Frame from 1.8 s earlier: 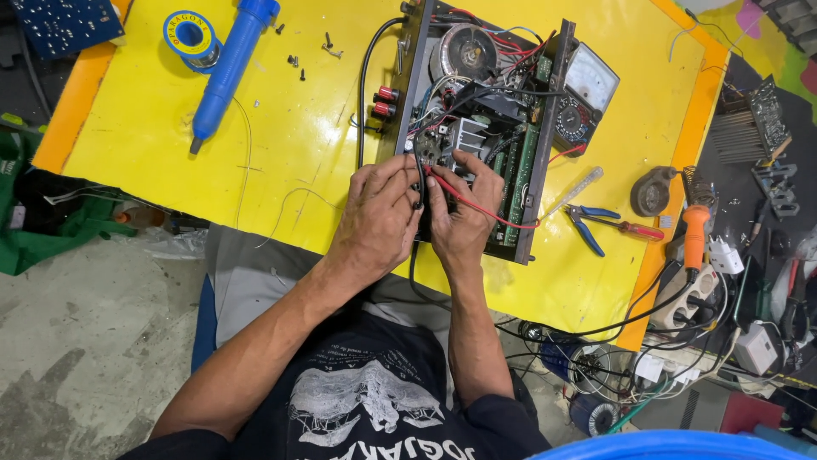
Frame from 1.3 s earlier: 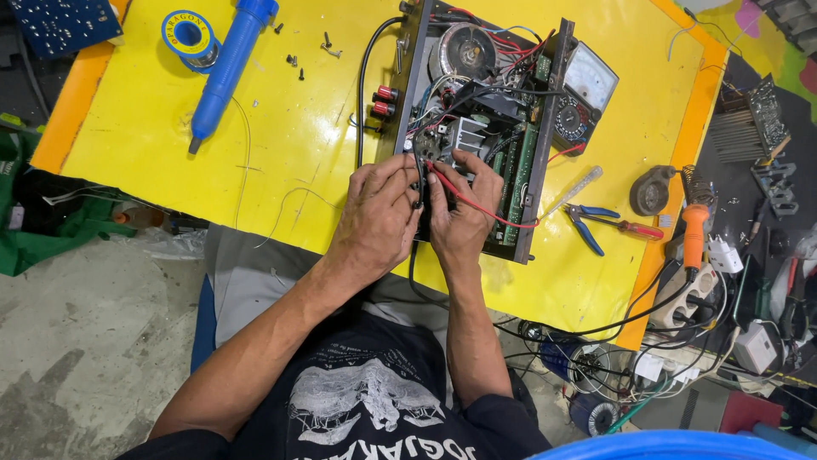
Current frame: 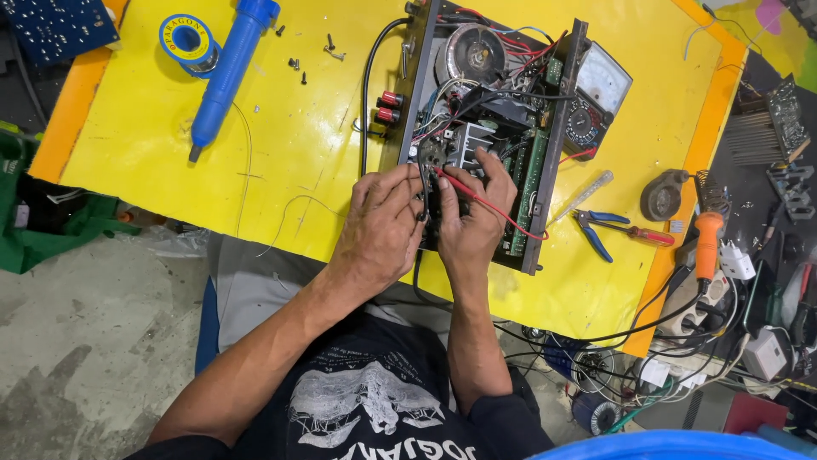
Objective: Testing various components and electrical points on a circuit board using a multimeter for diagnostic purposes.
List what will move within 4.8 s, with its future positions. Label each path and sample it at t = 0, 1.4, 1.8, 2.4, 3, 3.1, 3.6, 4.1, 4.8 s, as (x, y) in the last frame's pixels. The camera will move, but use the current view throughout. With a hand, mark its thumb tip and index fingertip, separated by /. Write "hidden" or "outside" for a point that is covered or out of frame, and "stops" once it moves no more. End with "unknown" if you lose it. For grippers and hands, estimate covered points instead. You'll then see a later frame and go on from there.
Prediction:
red multimeter probe: (458, 185) (453, 178) (462, 180) (458, 187) (473, 189) (475, 190) (475, 190) (473, 188) (459, 186)
black multimeter probe: (424, 192) (426, 194) (426, 192) (426, 192) (414, 192) (415, 193) (414, 244) stops
left hand: (429, 218)/(424, 209) (429, 212)/(426, 204) (426, 215)/(425, 207) (427, 218)/(423, 212) (429, 217)/(423, 219) (431, 219)/(426, 219) (430, 244)/(423, 239) (430, 244)/(424, 237) (422, 242)/(418, 236)
right hand: (444, 180)/(450, 168) (443, 171)/(446, 162) (452, 172)/(454, 163) (445, 181)/(450, 175) (462, 184)/(461, 179) (463, 185)/(463, 180) (464, 185)/(465, 178) (461, 184)/(464, 175) (446, 182)/(449, 176)

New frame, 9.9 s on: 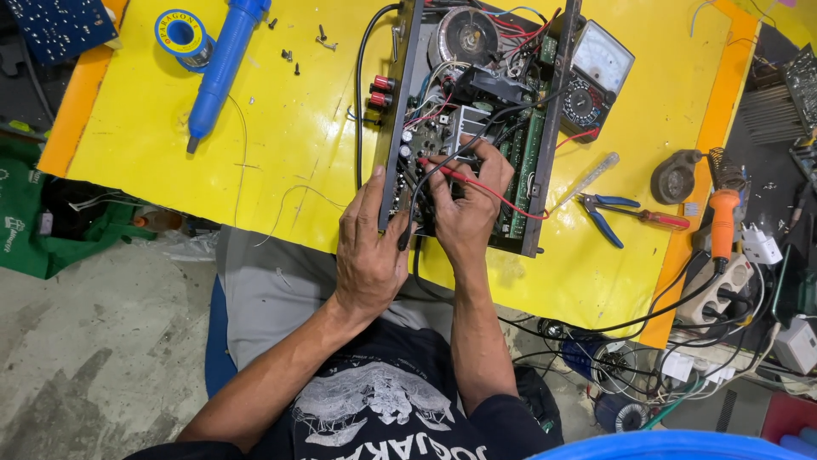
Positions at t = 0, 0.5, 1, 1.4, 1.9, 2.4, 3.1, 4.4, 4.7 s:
red multimeter probe: (446, 170) (446, 171) (445, 172) (444, 173) (444, 171) (440, 177) (439, 176) (440, 177) (459, 184)

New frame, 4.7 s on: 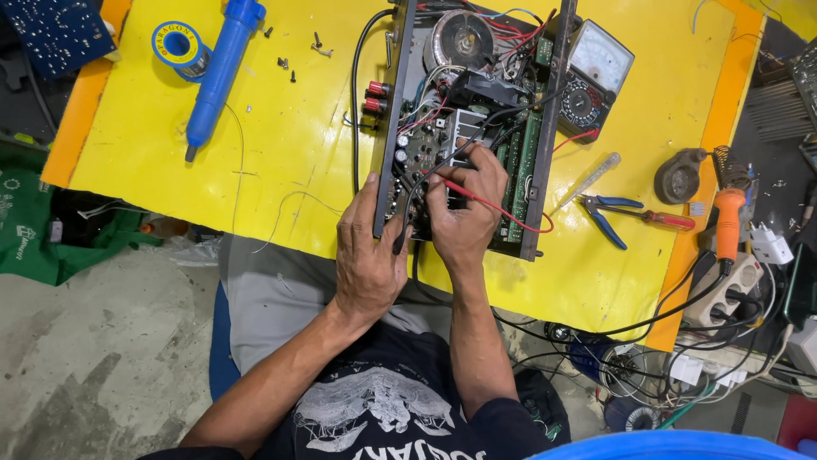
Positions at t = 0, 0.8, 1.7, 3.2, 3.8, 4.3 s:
red multimeter probe: (456, 188) (449, 193) (449, 193) (447, 209) stops
right hand: (436, 179)/(439, 172) (432, 190)/(434, 187) (431, 189)/(433, 187) (431, 198)/(432, 191) stops

